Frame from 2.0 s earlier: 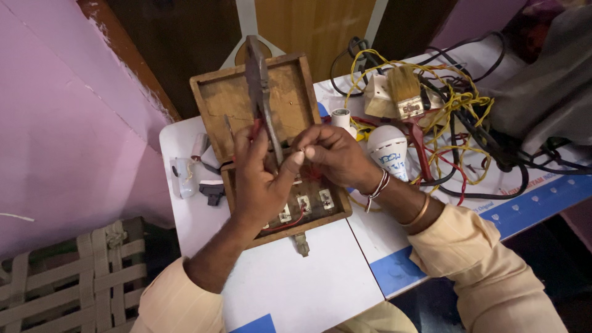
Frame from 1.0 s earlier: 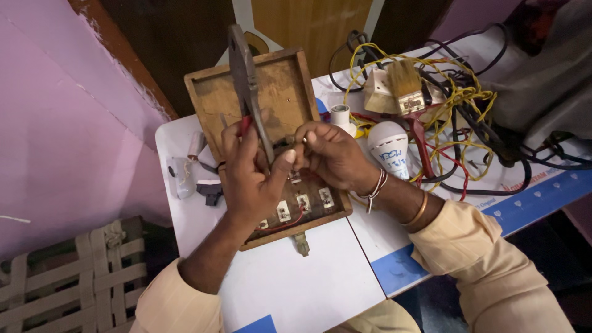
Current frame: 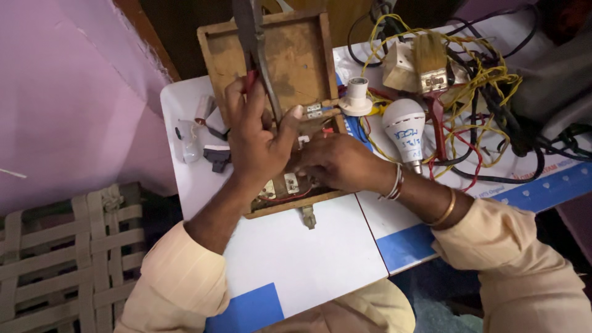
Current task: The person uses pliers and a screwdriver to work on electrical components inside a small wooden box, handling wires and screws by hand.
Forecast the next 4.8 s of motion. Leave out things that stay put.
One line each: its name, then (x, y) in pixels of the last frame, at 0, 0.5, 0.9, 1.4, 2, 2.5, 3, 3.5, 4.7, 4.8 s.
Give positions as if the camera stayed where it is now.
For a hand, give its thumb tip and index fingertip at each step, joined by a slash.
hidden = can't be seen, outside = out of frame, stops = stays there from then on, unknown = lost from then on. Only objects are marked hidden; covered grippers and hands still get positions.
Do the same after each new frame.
right hand: (304, 177)/(296, 171) (303, 188)/(285, 181) (306, 187)/(286, 183) (305, 186)/(287, 179) (303, 183)/(285, 176) (306, 188)/(290, 178) (305, 188)/(288, 181) (305, 181)/(297, 175) (299, 185)/(278, 182) (302, 187)/(282, 183)

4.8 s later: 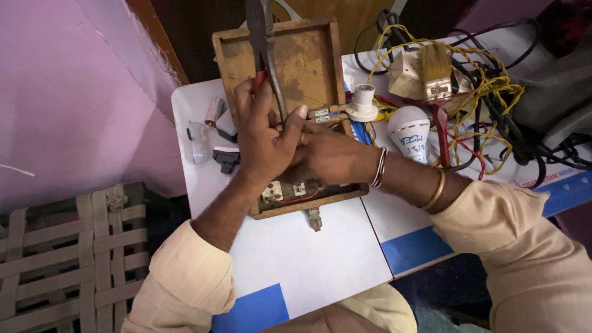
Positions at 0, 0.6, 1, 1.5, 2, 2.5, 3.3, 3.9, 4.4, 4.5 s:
pliers with one red handle: (264, 53) (264, 52) (277, 57) (275, 58) (272, 56) (270, 58) (270, 59) (270, 59) (268, 57) (278, 61)
left hand: (302, 111)/(273, 77) (304, 110)/(274, 75) (307, 113)/(280, 73) (306, 113)/(281, 73) (304, 111)/(277, 73) (305, 112)/(278, 74) (303, 117)/(278, 82) (304, 115)/(279, 81) (303, 116)/(279, 82) (308, 119)/(284, 88)
right hand: (308, 189)/(289, 184) (305, 179)/(284, 176) (307, 188)/(310, 181) (305, 193)/(289, 188) (316, 175)/(298, 164) (352, 102)/(343, 95) (328, 138)/(348, 63) (335, 120)/(327, 111) (322, 140)/(331, 104) (315, 135)/(331, 57)

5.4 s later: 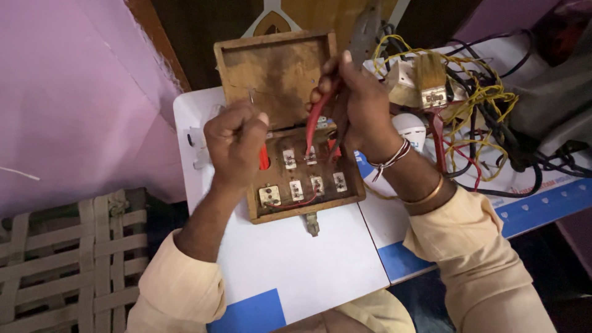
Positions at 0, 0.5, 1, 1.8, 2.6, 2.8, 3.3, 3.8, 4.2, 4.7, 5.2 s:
pliers with one red handle: (344, 76) (340, 78) (329, 82) (270, 81) (280, 80) (275, 78) (272, 79) (277, 79) stops
left hand: (266, 112)/(257, 137) (246, 107)/(244, 129) (343, 158)/(292, 81) (296, 136)/(268, 98) (302, 131)/(277, 98) (299, 129)/(270, 91) stops
right hand: (351, 54)/(329, 70) (343, 59)/(326, 76) (335, 62)/(302, 73) (333, 115)/(313, 62) (337, 106)/(334, 74) (340, 85)/(319, 66) (339, 83)/(319, 70) (339, 82)/(331, 48) (377, 83)/(323, 42) (347, 64)/(327, 88) (318, 108)/(332, 40)

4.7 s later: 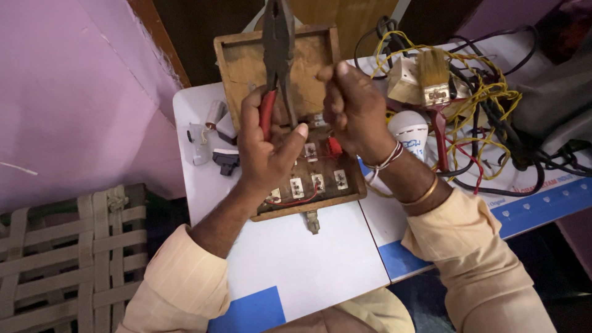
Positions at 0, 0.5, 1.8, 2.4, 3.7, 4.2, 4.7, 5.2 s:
pliers with one red handle: (278, 74) (278, 75) (318, 76) (297, 131) (294, 133) (293, 133) (294, 133) (295, 126)
left hand: (300, 128)/(273, 90) (299, 127)/(273, 88) (283, 108)/(271, 73) (282, 109)/(276, 76) (287, 112)/(287, 87) (287, 112)/(289, 88) (289, 113)/(290, 88) (292, 113)/(289, 77)
right hand: (349, 59)/(328, 84) (320, 104)/(335, 34) (322, 67)/(317, 36) (298, 122)/(295, 83) (295, 125)/(296, 82) (294, 128)/(294, 79) (294, 132)/(291, 91) (302, 118)/(302, 81)

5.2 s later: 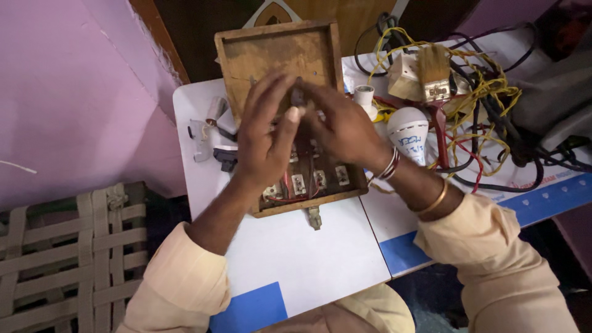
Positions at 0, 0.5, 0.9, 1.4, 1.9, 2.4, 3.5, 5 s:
left hand: (294, 110)/(291, 74) (326, 118)/(321, 58) (361, 135)/(348, 66) (368, 116)/(359, 67) (336, 112)/(330, 63) (309, 98)/(315, 46) (306, 130)/(276, 64) (306, 132)/(298, 136)
right hand: (303, 116)/(303, 78) (354, 91)/(332, 53) (363, 101)/(342, 31) (320, 110)/(302, 92) (370, 63)/(341, 20) (378, 94)/(338, 27) (330, 112)/(336, 76) (335, 107)/(367, 116)

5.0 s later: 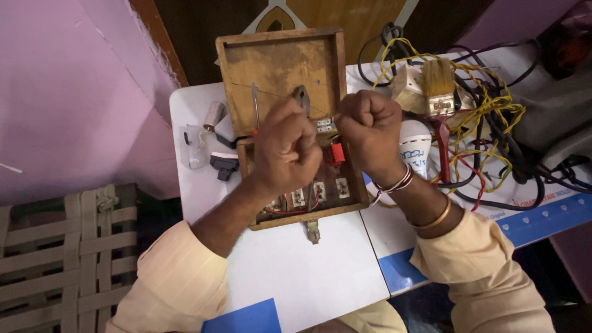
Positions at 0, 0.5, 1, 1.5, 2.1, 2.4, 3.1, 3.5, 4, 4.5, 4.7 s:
pliers with one red handle: (301, 135) (301, 135) (301, 135) (301, 135) (301, 135) (301, 138) (304, 131) (312, 100) (286, 82) stops
left hand: (308, 140)/(300, 145) (304, 143)/(329, 99) (320, 141)/(315, 104) (305, 126)/(294, 87) (321, 117)/(309, 70) (313, 111)/(308, 76) (318, 112)/(312, 75) (310, 103)/(322, 79) (273, 85)/(301, 66) (264, 91)/(305, 78) (263, 91)/(305, 79)
right hand: (337, 116)/(370, 126) (422, 108)/(366, 94) (331, 120)/(345, 83) (339, 114)/(343, 98) (306, 154)/(306, 138) (302, 157)/(305, 146) (306, 138)/(304, 127) (320, 103)/(320, 96) (324, 169)/(318, 163) (310, 202)/(303, 196) (311, 205)/(301, 198)

